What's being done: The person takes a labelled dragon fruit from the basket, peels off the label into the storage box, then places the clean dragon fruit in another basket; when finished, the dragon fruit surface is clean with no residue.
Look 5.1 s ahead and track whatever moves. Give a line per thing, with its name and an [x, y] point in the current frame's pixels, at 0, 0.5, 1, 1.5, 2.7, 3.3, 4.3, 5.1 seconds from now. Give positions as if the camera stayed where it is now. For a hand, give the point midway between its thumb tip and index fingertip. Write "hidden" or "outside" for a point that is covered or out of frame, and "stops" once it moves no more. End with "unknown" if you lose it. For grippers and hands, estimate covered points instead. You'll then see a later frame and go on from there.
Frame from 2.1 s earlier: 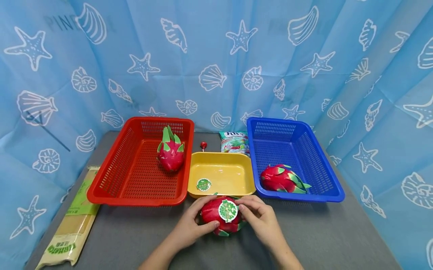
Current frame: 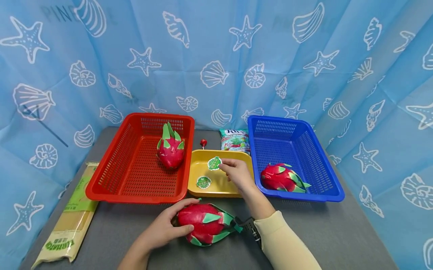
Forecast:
red dragon fruit: [203, 224] [200, 225] [200, 225] [200, 226] [201, 226] [201, 225] [202, 224] [209, 207]
left hand: [201, 213] [199, 214] [198, 213] [198, 213] [199, 214] [199, 214] [200, 214] [200, 195]
right hand: [223, 163] [223, 170] [224, 171] [221, 166] [278, 166] [328, 176] [345, 188] [346, 189]

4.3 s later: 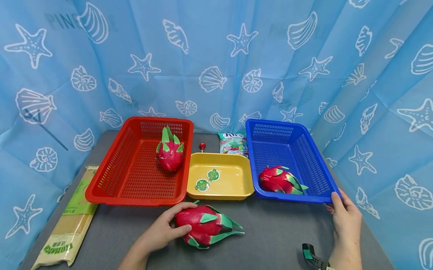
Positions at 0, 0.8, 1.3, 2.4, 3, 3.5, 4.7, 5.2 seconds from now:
red dragon fruit: [201, 226] [208, 208] [230, 156] [282, 145] [286, 156] [290, 159] stops
left hand: [199, 216] [200, 197] [222, 152] [283, 136] [281, 149] [282, 146] [205, 158] [125, 175]

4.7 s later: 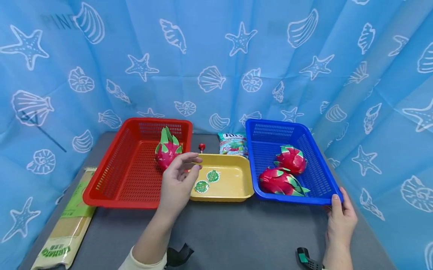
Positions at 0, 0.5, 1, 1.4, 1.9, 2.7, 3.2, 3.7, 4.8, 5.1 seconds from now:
left hand: [203, 161] [122, 180] [91, 190] [93, 191] stops
right hand: [343, 190] [343, 190] [344, 191] [343, 192] [317, 172] [236, 152] [196, 143] [174, 141] [187, 149] [183, 148]

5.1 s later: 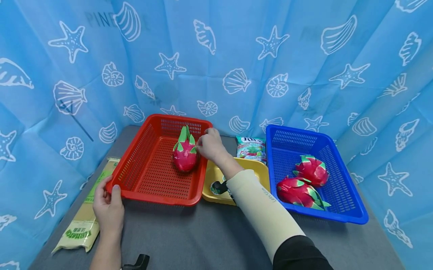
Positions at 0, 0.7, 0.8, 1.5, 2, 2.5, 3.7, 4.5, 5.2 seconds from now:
pink-red dragon fruit: [185, 154] [179, 155] [180, 154] [172, 156] [170, 156] [169, 157] [171, 150] [220, 186] [231, 226]
round green and white label: hidden [191, 156] [192, 154] [181, 157] [177, 157] [176, 158] [176, 145] [233, 184] [241, 222]
right hand: [202, 147] [189, 145] [190, 142] [181, 145] [190, 149] [187, 154] [193, 139] [253, 178] [258, 221]

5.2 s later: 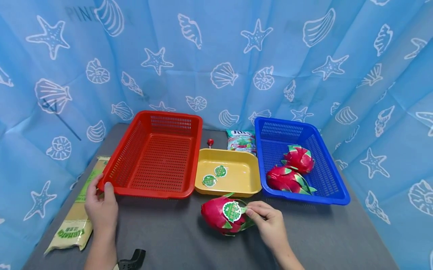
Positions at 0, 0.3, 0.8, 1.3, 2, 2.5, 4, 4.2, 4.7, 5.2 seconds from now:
pink-red dragon fruit: [223, 215] [223, 215] [223, 213] [225, 214] [222, 214] [221, 215] [207, 220] [205, 220] [201, 218] [201, 219]
round green and white label: [232, 211] [230, 209] [231, 207] [232, 208] [229, 208] [228, 209] [214, 164] [212, 164] [208, 164] [209, 166]
left hand: [108, 177] [108, 177] [144, 175] [215, 196] [227, 210] [226, 212] [208, 215] [206, 213] [201, 212] [201, 212]
right hand: [249, 209] [246, 208] [247, 207] [247, 207] [241, 202] [233, 203] [223, 163] [221, 163] stops

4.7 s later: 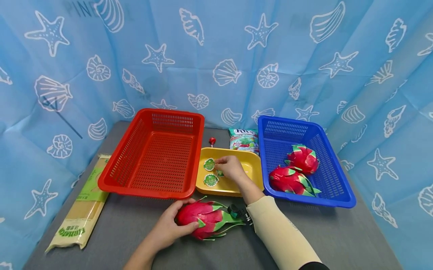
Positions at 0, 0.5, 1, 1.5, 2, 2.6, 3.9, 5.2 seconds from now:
pink-red dragon fruit: [202, 219] [201, 220] [201, 219] [203, 218] [205, 218] [205, 217] [250, 167] [288, 142]
left hand: [201, 213] [201, 213] [201, 212] [205, 212] [209, 219] [208, 218] [248, 158] [297, 132]
right hand: [219, 165] [220, 162] [225, 160] [247, 169] [298, 176] [355, 194] stops

